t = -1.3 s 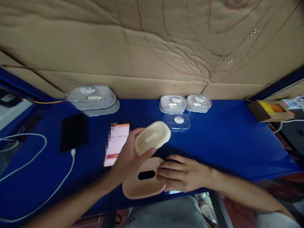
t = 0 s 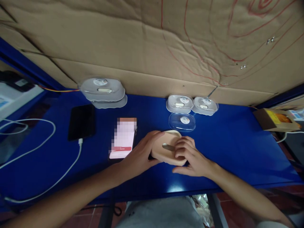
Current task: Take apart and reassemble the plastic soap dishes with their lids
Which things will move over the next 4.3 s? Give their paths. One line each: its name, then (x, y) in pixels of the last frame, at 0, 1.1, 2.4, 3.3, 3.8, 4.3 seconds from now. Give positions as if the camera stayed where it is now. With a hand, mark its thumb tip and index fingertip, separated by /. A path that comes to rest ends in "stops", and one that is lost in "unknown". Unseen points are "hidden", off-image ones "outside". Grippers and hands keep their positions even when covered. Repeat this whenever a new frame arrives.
peach soap dish shell: (169, 148) (166, 150) (167, 145) (165, 149) (169, 147) (170, 154)
clear lid with sticker: (182, 122) (182, 122) (190, 129) (170, 147) (174, 158) (173, 161)
left hand: (162, 158)/(166, 133) (162, 163)/(168, 140) (156, 140)/(159, 135) (166, 160)/(167, 137) (165, 172)/(163, 141) (170, 179)/(166, 145)
right hand: (173, 171)/(175, 158) (174, 165)/(165, 156) (185, 135)/(190, 120) (169, 171)/(171, 141) (183, 161)/(180, 127) (185, 159)/(178, 137)

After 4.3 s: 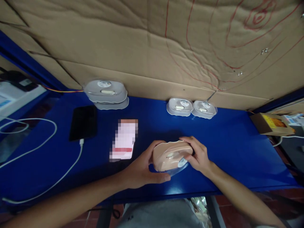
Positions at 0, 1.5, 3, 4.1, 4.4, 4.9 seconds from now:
peach soap dish shell: (171, 155) (168, 152) (154, 108) stops
cream soap dish base: (171, 156) (168, 152) (154, 108) stops
clear lid with sticker: (174, 162) (170, 151) (154, 104) stops
grey soap dish shell: (204, 110) (204, 110) (204, 110) (170, 151) (169, 152) (171, 154)
cream soap dish base: (203, 110) (203, 110) (203, 110) hidden hidden (170, 153)
clear lid with sticker: (205, 107) (205, 107) (205, 107) (171, 147) (170, 149) (180, 137)
left hand: (171, 180)/(167, 147) (162, 144)/(166, 143) (157, 142)/(162, 147) (165, 164)/(167, 141) (165, 165)/(167, 140) (163, 168)/(166, 141)
right hand: (185, 161)/(179, 139) (175, 179)/(174, 144) (173, 114)/(170, 101) (173, 165)/(169, 153) (173, 169)/(169, 154) (183, 149)/(180, 136)

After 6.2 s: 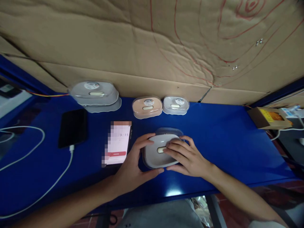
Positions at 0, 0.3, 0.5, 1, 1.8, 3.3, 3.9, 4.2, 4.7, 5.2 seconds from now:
grey soap dish shell: (162, 151) (164, 152) (168, 146) (181, 122) (163, 160) (151, 138) (156, 146) (159, 146) (163, 149) (195, 128)
cream soap dish base: (162, 151) (163, 152) (164, 165) (168, 170) (153, 140) (151, 137) (156, 146) (159, 144) (162, 148) (194, 129)
clear lid with sticker: (169, 131) (169, 131) (169, 131) (169, 131) hidden (172, 143) (187, 123) (162, 145) (163, 146) (196, 125)
left hand: (161, 169)/(153, 144) (161, 174)/(156, 145) (158, 163)/(155, 138) (159, 168)/(168, 164) (149, 144)/(140, 131) (136, 129)/(143, 128) (142, 131)/(148, 131) (145, 135)/(151, 131) (149, 138)/(154, 133) (151, 140)/(151, 129)
right hand: (166, 170)/(163, 151) (168, 171)/(164, 153) (175, 164)/(170, 149) (185, 132)/(181, 124) (173, 172)/(166, 164) (173, 153)/(177, 131) (195, 139)/(193, 120) (171, 163)/(169, 142) (171, 166)/(168, 142) (200, 139)/(198, 122)

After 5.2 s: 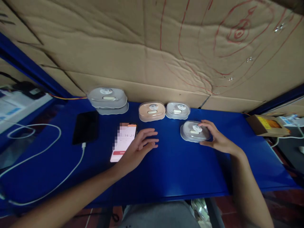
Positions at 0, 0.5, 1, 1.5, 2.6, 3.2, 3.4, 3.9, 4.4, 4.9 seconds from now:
peach soap dish shell: (152, 112) (154, 111) (152, 112) (151, 109) (165, 137) (159, 128) (161, 129) (164, 135) (166, 128) (175, 170)
cream soap dish base: (152, 112) (153, 112) (151, 114) (149, 111) (166, 136) (160, 127) (162, 128) (165, 135) (166, 140) (166, 140)
clear lid with sticker: (152, 109) (154, 108) (152, 109) (150, 106) (188, 126) (185, 129) (185, 129) (188, 128) stops
grey soap dish shell: (195, 132) (205, 116) (198, 112) (197, 113) (178, 111) stops
cream soap dish base: (194, 132) (204, 117) (197, 113) (197, 113) (177, 111) stops
clear lid with sticker: (196, 129) (206, 114) (199, 109) (198, 110) (178, 108) stops
left hand: (155, 140)/(154, 131) (153, 120)/(152, 104) (153, 121)/(152, 105) (151, 117)/(150, 101) (162, 147)/(156, 125) (153, 136)/(145, 122) (156, 138)/(151, 130) (160, 146)/(162, 137) (156, 141)/(158, 128) (162, 187)/(173, 160)
right hand: (199, 142)/(198, 126) (206, 123)/(216, 113) (203, 120)/(209, 111) (202, 121)/(207, 111) (190, 137)/(187, 124) (188, 139)/(186, 128) (187, 140)/(185, 129) (184, 140)/(183, 128) (190, 133)/(187, 124) (185, 138)/(181, 128)

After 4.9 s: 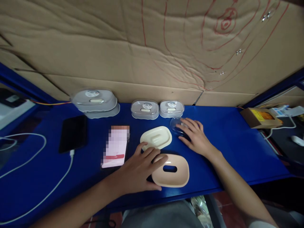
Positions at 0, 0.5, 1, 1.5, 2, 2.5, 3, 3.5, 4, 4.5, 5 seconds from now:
peach soap dish shell: (171, 170) (169, 158) (161, 141) (163, 144) (165, 144) (167, 150) (167, 151) (168, 155) (164, 147) stops
cream soap dish base: (156, 139) (162, 136) (161, 145) (158, 145) (160, 145) (161, 150) (162, 150) (164, 154) (160, 146) stops
clear lid with sticker: (181, 127) (181, 127) (181, 127) (180, 127) (172, 132) (171, 139) (170, 137) (169, 138) (166, 141) stops
left hand: (159, 189)/(168, 160) (158, 175)/(163, 143) (156, 153)/(156, 134) (157, 156)/(159, 134) (160, 157)/(160, 135) (160, 163)/(160, 135) (159, 165)/(161, 139) (159, 169)/(163, 142) (155, 158)/(160, 134) (159, 160)/(159, 133) (159, 159)/(159, 134)
right hand: (180, 137)/(176, 126) (175, 151)/(167, 144) (184, 137)/(184, 120) (183, 137)/(182, 121) (179, 143)/(176, 126) (181, 155)/(176, 132) (178, 153)/(175, 131) (177, 155)/(173, 132) (174, 158)/(169, 135) stops

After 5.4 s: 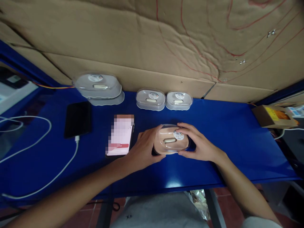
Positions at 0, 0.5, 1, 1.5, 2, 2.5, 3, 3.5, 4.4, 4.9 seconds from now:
peach soap dish shell: (171, 141) (171, 142) (169, 140) (170, 140) (172, 141) (203, 120) (219, 109) (204, 105) (183, 103) (183, 103)
cream soap dish base: (170, 141) (170, 141) (168, 140) (169, 140) (172, 141) (203, 120) (218, 109) (204, 106) (183, 103) (183, 103)
clear lid with sticker: (174, 137) (173, 139) (170, 139) (171, 138) (172, 135) (205, 116) (220, 106) (206, 102) (184, 99) (184, 99)
grey soap dish with cream base: (151, 101) (151, 101) (151, 101) (151, 101) (151, 101) (151, 101) (151, 101) (154, 105) (168, 140) (168, 139)
clear lid with sticker: (151, 98) (151, 98) (151, 98) (151, 98) (151, 98) (151, 98) (151, 98) (154, 101) (169, 136) (180, 125)
left hand: (162, 153)/(163, 126) (161, 152)/(167, 128) (160, 155)/(160, 121) (162, 153)/(162, 125) (167, 154)/(162, 124) (158, 137)/(161, 123) (147, 111)/(149, 91) (151, 114)/(149, 94) (161, 153)/(166, 123) (165, 154)/(159, 116)
right hand: (179, 154)/(175, 131) (178, 156)/(174, 131) (174, 156)/(169, 134) (176, 157)/(170, 132) (180, 151)/(175, 130) (207, 130)/(207, 113) (219, 115)/(230, 105) (215, 108)/(218, 102) (175, 155)/(170, 133) (188, 143)/(186, 121)

